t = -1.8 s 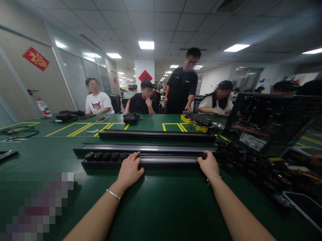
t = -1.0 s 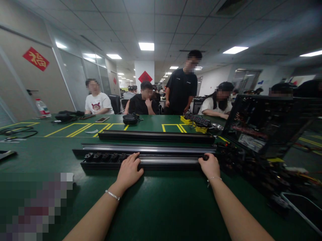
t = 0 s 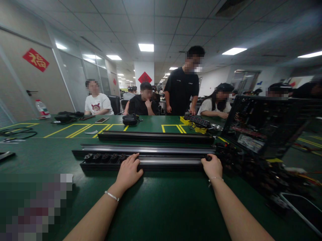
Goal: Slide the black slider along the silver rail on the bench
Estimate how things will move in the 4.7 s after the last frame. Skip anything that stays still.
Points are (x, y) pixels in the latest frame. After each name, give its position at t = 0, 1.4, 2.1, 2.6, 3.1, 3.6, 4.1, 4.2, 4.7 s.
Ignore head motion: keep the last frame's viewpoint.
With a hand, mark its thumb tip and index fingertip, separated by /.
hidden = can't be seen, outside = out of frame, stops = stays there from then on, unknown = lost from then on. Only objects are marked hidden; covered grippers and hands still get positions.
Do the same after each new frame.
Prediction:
black slider block: (123, 158) (123, 158) hidden hidden (130, 159) stops
left hand: (140, 169)/(141, 165) (140, 169)/(141, 165) (136, 159)/(135, 154) (133, 160)/(130, 155) (133, 160)/(131, 156) (133, 160)/(132, 156) (133, 159)/(133, 156) (133, 159)/(134, 156) (133, 159)/(126, 151)
right hand: (204, 158)/(207, 155) (229, 162)/(226, 160) (188, 161)/(184, 156) stops

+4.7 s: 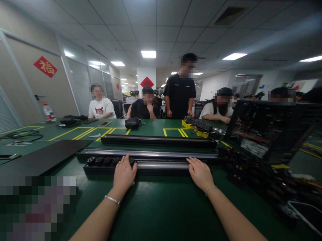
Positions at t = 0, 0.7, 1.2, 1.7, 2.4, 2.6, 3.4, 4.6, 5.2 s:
black slider block: (132, 161) (134, 162) (134, 161) (135, 161) (137, 161) (138, 161) (141, 161) (143, 162) (145, 162)
left hand: (134, 163)/(128, 155) (135, 164)/(131, 156) (136, 164)/(130, 158) (137, 164)/(132, 158) (139, 166)/(133, 158) (140, 166)/(135, 158) (140, 167)/(139, 159) (141, 167)/(140, 162) (143, 168)/(142, 162)

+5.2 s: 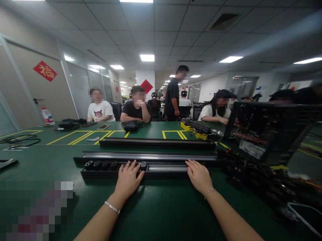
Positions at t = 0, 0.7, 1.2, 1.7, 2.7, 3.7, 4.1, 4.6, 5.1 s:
black slider block: (143, 165) (145, 165) (146, 164) (147, 165) (150, 165) (152, 165) (152, 165) (152, 165) (156, 166)
left hand: (142, 171)/(140, 165) (145, 177)/(143, 165) (145, 177)/(144, 165) (145, 177)/(144, 165) (147, 178)/(148, 166) (147, 179)/(149, 166) (150, 180)/(149, 166) (151, 179)/(150, 167) (153, 180)/(153, 167)

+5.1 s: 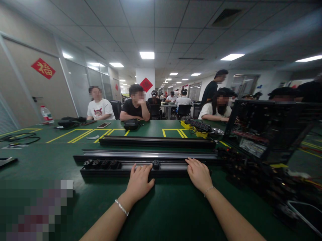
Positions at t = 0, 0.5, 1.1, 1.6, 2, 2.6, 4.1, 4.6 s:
black slider block: (156, 164) (156, 164) (158, 164) (159, 164) (162, 164) (166, 164) (173, 164) (176, 164)
right hand: (189, 165)/(185, 160) (185, 167)/(181, 160) (166, 178)/(161, 168) (169, 176)/(161, 169) (171, 175)/(164, 169) (173, 174)/(168, 170) (182, 173)/(176, 171) (184, 173)/(179, 171)

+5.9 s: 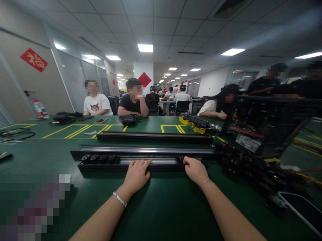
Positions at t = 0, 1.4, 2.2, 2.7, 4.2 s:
black slider block: (181, 159) (182, 158) (187, 156) (189, 156) (195, 157)
right hand: (189, 165)/(184, 165) (179, 159)/(181, 154) (186, 159)/(186, 152) (188, 158)/(189, 152) (193, 159)/(195, 153)

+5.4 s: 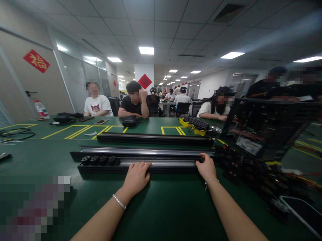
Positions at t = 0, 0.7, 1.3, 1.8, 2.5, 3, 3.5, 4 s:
black slider block: (201, 159) (205, 160) (207, 160) (215, 160) (227, 161) hidden hidden hidden
left hand: (148, 172)/(151, 164) (148, 172)/(151, 164) (148, 172)/(151, 164) (147, 172)/(151, 165) (149, 169)/(150, 164) (120, 157)/(116, 151) (117, 159)/(113, 153) (117, 160)/(114, 154)

